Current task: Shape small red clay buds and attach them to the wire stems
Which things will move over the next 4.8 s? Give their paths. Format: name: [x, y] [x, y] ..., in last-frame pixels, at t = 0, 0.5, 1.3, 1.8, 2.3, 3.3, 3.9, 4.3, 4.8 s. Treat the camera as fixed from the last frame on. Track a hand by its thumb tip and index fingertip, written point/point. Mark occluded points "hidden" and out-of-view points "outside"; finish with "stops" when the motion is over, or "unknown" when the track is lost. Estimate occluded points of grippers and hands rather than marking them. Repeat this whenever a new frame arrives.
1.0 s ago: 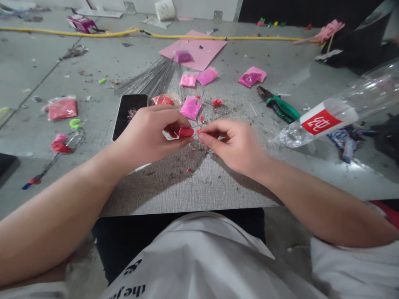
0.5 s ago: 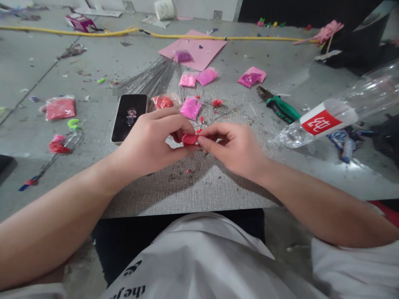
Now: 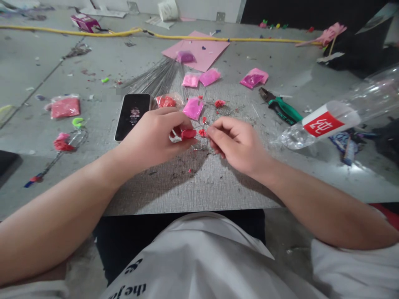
red clay lump: [188, 133] [181, 138] [181, 138] [181, 138] [181, 138] [181, 138] hidden hidden hidden
left hand: [193, 139]/[190, 136] [192, 143]/[192, 134] [196, 137]/[198, 134] [192, 137]/[195, 137] [194, 138]/[196, 138] [202, 152]/[208, 147] [208, 168]/[220, 157] [206, 156]/[216, 152] [211, 160]/[217, 153]
right hand: [208, 129]/[212, 142] [199, 137]/[199, 141] [203, 139]/[200, 133] [205, 125]/[201, 133] [209, 140]/[203, 135] [230, 103]/[208, 127] [246, 103]/[209, 120] [247, 98]/[202, 115] [237, 109]/[207, 104]

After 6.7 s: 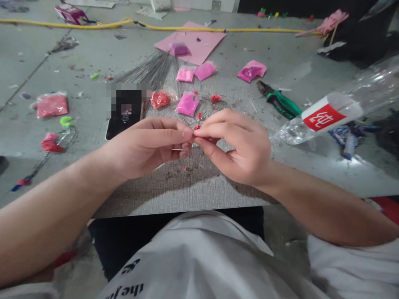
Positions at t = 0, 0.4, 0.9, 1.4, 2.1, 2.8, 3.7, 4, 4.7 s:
left hand: [194, 136]/[193, 142] [196, 141]/[198, 143] [198, 147]/[199, 154] [196, 150]/[198, 155] [194, 146]/[195, 146] [196, 143]/[193, 145] [192, 136]/[192, 137] [175, 168]/[189, 168] [186, 168]/[188, 174]
right hand: [203, 141]/[193, 143] [198, 145]/[202, 150] [196, 146]/[188, 147] [199, 147]/[193, 154] [191, 148]/[199, 142] [192, 146]/[193, 141] [197, 141]/[200, 143] [204, 124]/[206, 143] [223, 107]/[202, 142]

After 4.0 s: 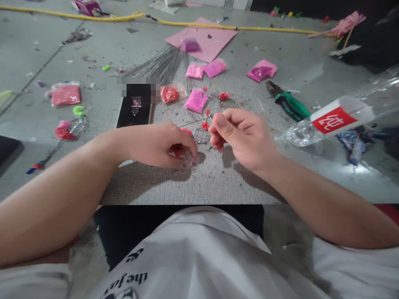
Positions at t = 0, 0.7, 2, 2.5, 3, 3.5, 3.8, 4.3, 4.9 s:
small red clay rose bud: [193, 164] hidden [208, 142] [209, 142] [209, 144] [210, 141] [209, 142] [209, 144] [211, 149]
left hand: [181, 161]/[195, 162] [192, 162]/[194, 168] [209, 149]/[216, 142] [210, 149]/[217, 143] [213, 152]/[216, 145] [213, 150]/[217, 144] [212, 149]/[216, 143] [210, 151]/[207, 147] [210, 155]/[212, 149]
right hand: [217, 117]/[215, 138] [236, 102]/[211, 137] [211, 148]/[201, 154] [209, 148]/[199, 155] [210, 147]/[198, 155] [211, 145]/[197, 152] [211, 145]/[199, 157] [207, 150]/[201, 159] [207, 155]/[202, 161]

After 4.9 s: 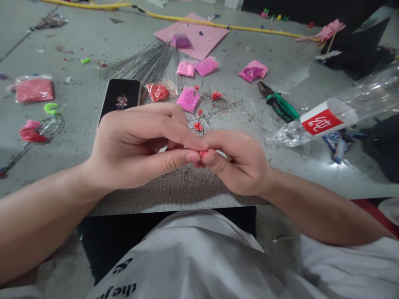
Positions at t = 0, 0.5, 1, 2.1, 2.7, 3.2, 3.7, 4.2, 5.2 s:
red clay lump: hidden hidden hidden hidden hidden hidden [181, 133] [184, 130] [189, 124]
small red clay rose bud: [203, 154] [202, 157] [199, 156] [198, 150] [199, 145] [203, 150] [193, 170] stops
left hand: [203, 161]/[204, 154] [203, 166]/[203, 160] [202, 164]/[201, 156] [201, 163]/[201, 152] [202, 158]/[197, 150] [198, 158]/[203, 154] [189, 168]/[194, 176] [183, 143]/[189, 145] [195, 130]/[193, 128]
right hand: [199, 162]/[194, 167] [199, 166]/[196, 169] [197, 168]/[198, 168] [196, 164]/[197, 169] [196, 157]/[199, 166] [215, 133]/[208, 142] [209, 129]/[216, 147] [201, 130]/[202, 136] [202, 134]/[200, 129]

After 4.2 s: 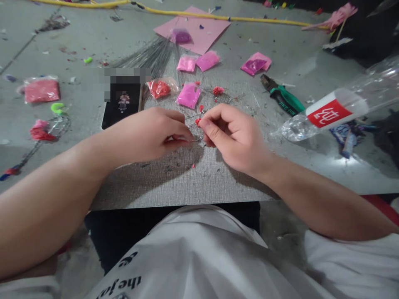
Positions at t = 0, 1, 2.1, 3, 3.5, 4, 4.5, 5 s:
red clay lump: [184, 124] [188, 119] [185, 126] [190, 126] [189, 126] [174, 124] [172, 126] hidden
left hand: [184, 138]/[190, 141] [196, 125]/[193, 123] [196, 131]/[189, 141] [193, 125]/[191, 137] [193, 124]/[190, 135] [180, 131]/[177, 127] [190, 133]/[190, 133] [196, 136]/[193, 141]
right hand: [201, 124]/[202, 131] [202, 129]/[200, 124] [201, 135]/[200, 137] [201, 131]/[196, 130] [210, 125]/[212, 137] [197, 135]/[200, 137] [196, 139]/[194, 141] [199, 140]/[184, 136]

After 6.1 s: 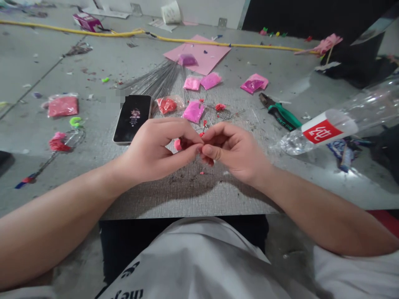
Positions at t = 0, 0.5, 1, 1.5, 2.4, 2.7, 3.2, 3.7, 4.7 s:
small red clay rose bud: [202, 174] [202, 174] hidden hidden [198, 153] [204, 163] [206, 165] stops
left hand: [201, 148]/[200, 153] [200, 155]/[199, 157] [197, 172]/[197, 177] [201, 173]/[200, 179] [199, 157]/[205, 154] [196, 164]/[209, 162] [203, 167]/[209, 164] [201, 167]/[213, 165] [201, 167]/[213, 164]
right hand: [198, 154]/[204, 143] [207, 143]/[214, 147] [211, 132]/[218, 146] [213, 129]/[216, 144] [215, 156]/[205, 165] [211, 169]/[202, 172] [211, 174]/[201, 174] [209, 175]/[200, 177] [211, 175]/[204, 177]

